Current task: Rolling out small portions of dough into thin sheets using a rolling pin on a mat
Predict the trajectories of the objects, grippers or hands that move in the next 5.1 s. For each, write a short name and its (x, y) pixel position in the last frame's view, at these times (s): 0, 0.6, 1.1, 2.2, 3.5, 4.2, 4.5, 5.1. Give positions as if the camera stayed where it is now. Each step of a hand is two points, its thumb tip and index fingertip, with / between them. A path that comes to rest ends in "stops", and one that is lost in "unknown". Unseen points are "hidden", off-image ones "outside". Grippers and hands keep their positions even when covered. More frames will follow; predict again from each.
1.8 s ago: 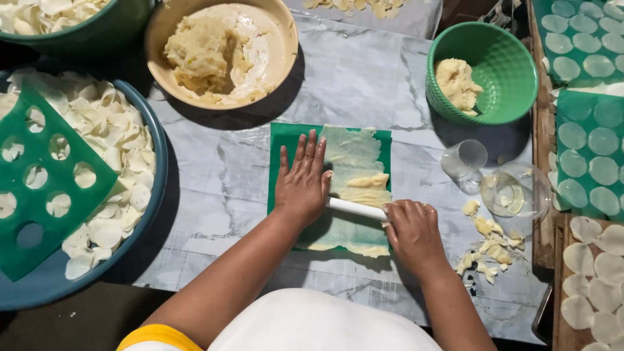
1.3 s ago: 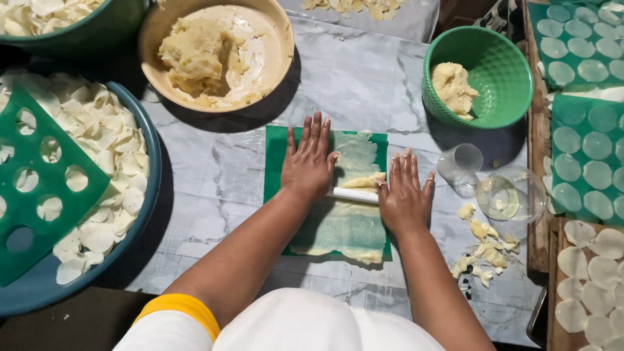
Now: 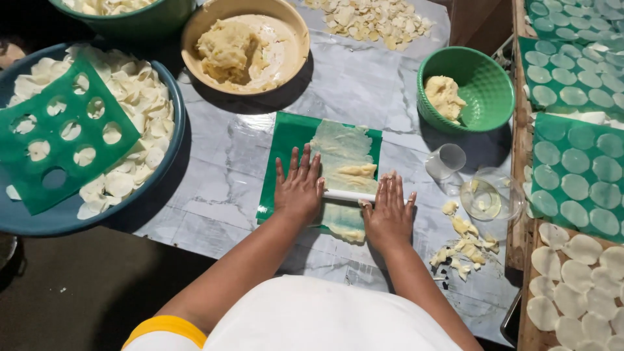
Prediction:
white rolling pin: (347, 196) (344, 184) (345, 200) (351, 172) (358, 165) (351, 173) (349, 168) (352, 179)
left hand: (323, 180)/(318, 154) (328, 136)/(316, 113) (330, 170)/(322, 140) (339, 133)/(328, 110) (339, 138)/(324, 107) (334, 147)/(326, 120) (337, 136)/(328, 108) (337, 143)/(329, 113)
right hand: (364, 205)/(384, 178) (362, 155)/(384, 138) (366, 219)/(367, 205) (367, 154)/(385, 138) (386, 183)/(384, 155) (368, 180)/(386, 160) (367, 169)/(388, 147) (376, 165)/(397, 151)

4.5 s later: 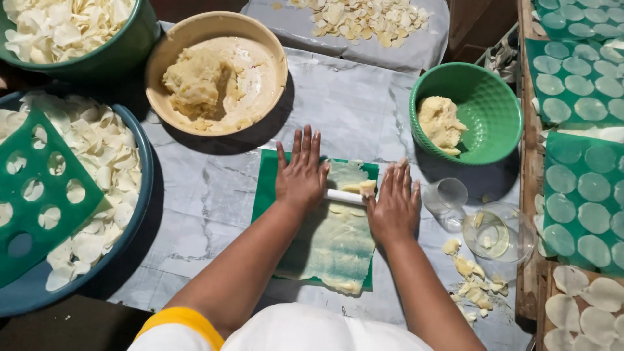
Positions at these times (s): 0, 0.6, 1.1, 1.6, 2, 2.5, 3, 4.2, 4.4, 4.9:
white rolling pin: (346, 197) (350, 210) (348, 209) (343, 213) (348, 192) (346, 181) (347, 184) (350, 166) stops
left hand: (329, 164)/(317, 132) (330, 172)/(319, 139) (327, 173)/(318, 143) (294, 200)/(280, 166) (275, 182)/(259, 156) (275, 183)/(269, 159) (274, 179)/(269, 159) (336, 132)/(329, 105) (331, 132)/(323, 108) (337, 134)/(328, 110)
right hand: (367, 195)/(389, 168) (376, 192)/(400, 172) (372, 195)/(390, 171) (370, 221)/(390, 193) (336, 174)/(343, 149) (335, 156)/(349, 131) (379, 205)/(376, 189) (386, 151)/(389, 157) (383, 152)/(392, 148) (375, 150)/(392, 132)

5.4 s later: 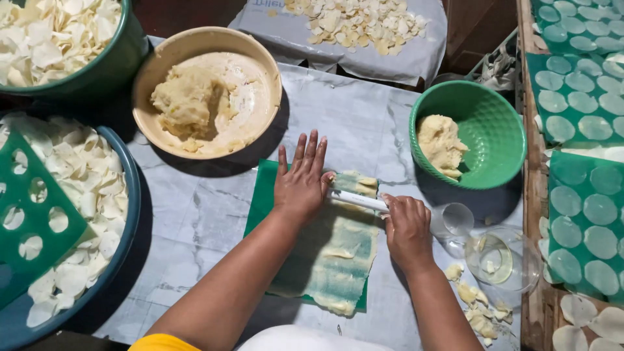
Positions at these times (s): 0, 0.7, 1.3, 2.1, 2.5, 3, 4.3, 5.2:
white rolling pin: (353, 199) (352, 213) (347, 217) (347, 189) (344, 191) (347, 215) (346, 262) (352, 254)
left hand: (334, 174)/(325, 140) (329, 191)/(324, 162) (324, 195)/(316, 163) (331, 155)/(321, 127) (327, 160)/(320, 135) (323, 209)/(314, 175) (316, 254)/(310, 221) (318, 232)/(310, 202)
right hand: (385, 216)/(386, 200) (367, 225)/(387, 197) (375, 237)/(371, 215) (372, 190)/(385, 162) (362, 191)/(383, 164) (358, 237)/(383, 206) (376, 275)/(388, 245) (382, 270)/(382, 265)

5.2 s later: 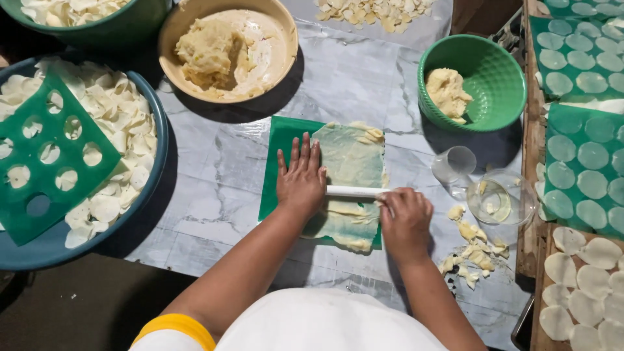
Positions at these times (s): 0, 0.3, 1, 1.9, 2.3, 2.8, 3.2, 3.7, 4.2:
white rolling pin: (355, 192) (356, 191) (355, 191) (356, 191) (356, 191) (357, 191) (356, 194) (353, 204) (349, 208)
right hand: (381, 208)/(382, 203) (361, 214)/(366, 208) (365, 213)/(368, 209) (447, 246)/(446, 242) (459, 244)/(463, 239) (441, 233)/(443, 235) (397, 206)/(390, 191) (379, 190)/(397, 167) (377, 206)/(390, 200)

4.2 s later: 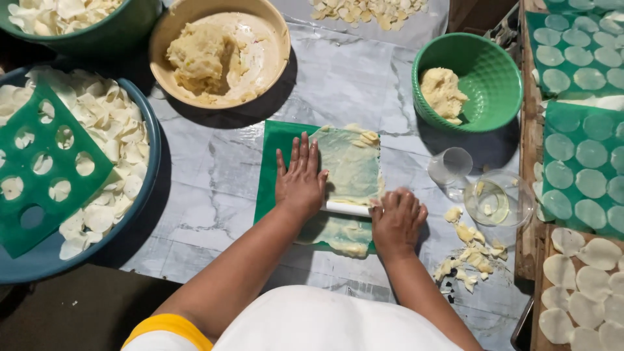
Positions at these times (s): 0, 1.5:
left hand: (327, 172)/(314, 142) (323, 196)/(314, 164)
right hand: (375, 206)/(388, 200) (374, 235)/(372, 216)

